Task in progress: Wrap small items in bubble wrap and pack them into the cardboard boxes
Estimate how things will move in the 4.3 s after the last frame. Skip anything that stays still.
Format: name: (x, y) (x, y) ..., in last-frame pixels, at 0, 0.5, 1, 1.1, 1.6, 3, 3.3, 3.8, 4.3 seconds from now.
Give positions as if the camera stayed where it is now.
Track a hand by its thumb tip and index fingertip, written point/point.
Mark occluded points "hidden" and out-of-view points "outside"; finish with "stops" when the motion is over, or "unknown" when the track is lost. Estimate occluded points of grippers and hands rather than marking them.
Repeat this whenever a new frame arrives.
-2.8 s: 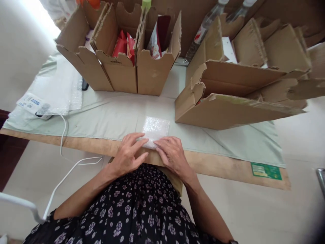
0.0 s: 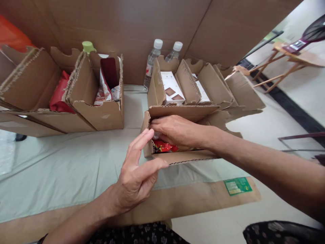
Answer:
bubble wrap piece: (180, 129) (159, 132) (153, 131) (144, 145) (142, 171) (127, 152) (138, 120) hidden hidden
cardboard box with clear-and-red snack bag: (188, 136) (189, 133) (182, 135) (178, 147) (187, 171) (135, 132) (139, 109) (141, 85) (141, 85)
cardboard box with maroon-and-white pouches: (102, 94) (102, 94) (102, 94) (102, 94) (102, 94) (102, 94) (102, 94) (102, 94) (97, 104)
left hand: (152, 163)/(168, 164) (152, 158)/(165, 156) (155, 166)/(142, 133) (141, 183)/(129, 150) (136, 217)/(123, 179) (148, 212)/(150, 187) (157, 170)/(155, 146) (133, 169)/(135, 152) (84, 182)/(83, 168)
right hand: (156, 134)/(156, 137) (191, 128)/(180, 110) (207, 163)/(202, 148) (196, 178)/(194, 159) (224, 209)/(214, 176) (158, 132)/(150, 118) (169, 129)/(157, 126) (150, 130)/(148, 121) (110, 129)/(108, 129)

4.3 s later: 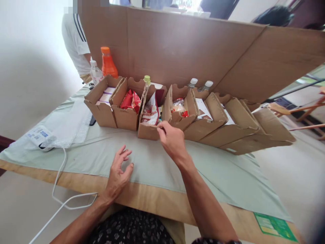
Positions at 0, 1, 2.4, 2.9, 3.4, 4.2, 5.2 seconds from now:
cardboard box with maroon-and-white pouches: (151, 113) (192, 141) (192, 138) stops
bubble wrap piece: hidden hidden (69, 128) (130, 187) (140, 164) (138, 163) (136, 158)
left hand: (131, 163)/(132, 153) (163, 159)/(157, 140) (109, 158)/(119, 152) (126, 159)/(125, 148) (126, 184)/(127, 162) (129, 189)/(133, 177) (128, 166)/(126, 156)
right hand: (160, 130)/(157, 130) (205, 163)/(206, 157) (90, 135)/(86, 139) (156, 217)/(147, 217) (150, 177)/(146, 177) (143, 183)/(137, 182) (142, 173)/(139, 168)

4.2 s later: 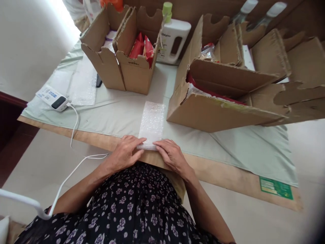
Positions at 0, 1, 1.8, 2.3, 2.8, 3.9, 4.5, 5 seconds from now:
cardboard box with maroon-and-white pouches: (223, 98) (223, 98) (223, 98) (223, 98) (226, 107) (228, 103) (230, 102) (262, 136)
bubble wrap piece: (151, 127) (149, 123) (154, 139) (252, 144) (219, 84) (214, 92) (219, 88) (240, 116)
left hand: (142, 148)/(146, 139) (141, 130)/(139, 120) (155, 136)/(154, 134) (201, 149)/(208, 110) (206, 103)/(207, 98) (206, 99)/(209, 93) (187, 109)/(175, 82) (204, 150)/(196, 112)
right hand: (156, 145)/(150, 143) (155, 137)/(152, 132) (162, 145)/(162, 144) (256, 145)/(254, 138) (227, 86)/(227, 85) (235, 89)/(238, 92) (302, 122)/(309, 111) (265, 160)/(270, 153)

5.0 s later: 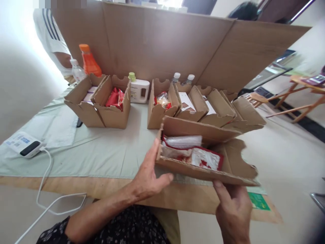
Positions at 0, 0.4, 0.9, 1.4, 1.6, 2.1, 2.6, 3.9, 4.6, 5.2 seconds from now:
cardboard box with maroon-and-white pouches: (201, 153) (190, 139) (196, 135) (129, 136) (128, 134) (134, 125) (139, 94) stops
bubble wrap piece: (183, 141) (170, 130) (172, 125) (122, 136) (122, 137) (129, 126) (131, 99) stops
cardboard box with red snack bags: (114, 102) (114, 102) (114, 102) (114, 102) (114, 102) (114, 102) (114, 102) (147, 163) (157, 124) (157, 124)
left hand: (167, 174)/(156, 141) (155, 164)/(141, 133) (156, 163)/(141, 130) (127, 188)/(109, 161) (132, 194)/(120, 165) (146, 175)/(136, 150) (148, 140)/(142, 123) (121, 180)/(115, 162) (121, 167)/(125, 155) (123, 172)/(127, 164)
right hand: (211, 173)/(216, 165) (199, 160)/(203, 150) (208, 156)/(214, 146) (151, 129)/(154, 115) (149, 123)/(149, 112) (152, 129)/(148, 128) (150, 134)/(148, 133) (168, 188)/(168, 176) (155, 166)/(153, 163) (69, 141)/(69, 143)

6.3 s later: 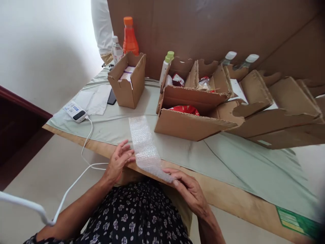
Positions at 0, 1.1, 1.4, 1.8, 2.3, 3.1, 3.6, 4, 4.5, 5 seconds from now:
bubble wrap piece: (146, 148) (140, 141) (140, 139) (139, 140) (138, 137) (140, 144) (140, 143) (144, 157) (177, 161) (230, 93)
left hand: (132, 151)/(127, 142) (131, 152)/(132, 142) (132, 150)/(133, 140) (131, 160)/(136, 153) (132, 155)/(134, 147) (132, 155)/(136, 148) (131, 148)/(127, 136) (144, 160)/(142, 140) (168, 170)/(181, 144) (171, 130)/(175, 110)
right hand: (174, 179)/(168, 181) (154, 150)/(153, 145) (142, 168)/(140, 161) (144, 158)/(140, 155) (144, 156)/(139, 154) (143, 155)/(140, 150) (146, 149)/(144, 143) (150, 166)/(151, 154) (182, 168)/(181, 166) (236, 91)/(247, 95)

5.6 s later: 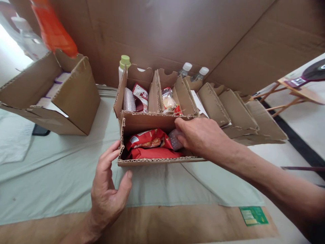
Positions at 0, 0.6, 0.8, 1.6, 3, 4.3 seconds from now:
cardboard box with red snack bags: (160, 141) (158, 141) (155, 140) (159, 177) (109, 144) (100, 98)
bubble wrap piece: (175, 139) (179, 144) (178, 143) (182, 191) (108, 177) hidden
left hand: (130, 169)/(120, 150) (127, 172)/(110, 149) (132, 167)/(123, 147) (113, 216)/(108, 186) (68, 173)/(74, 146) (108, 142)/(90, 126)
right hand: (178, 133)/(179, 131) (234, 139)/(228, 141) (182, 162)/(182, 157) (174, 222)/(177, 204) (119, 182)/(118, 165) (118, 159)/(112, 151)

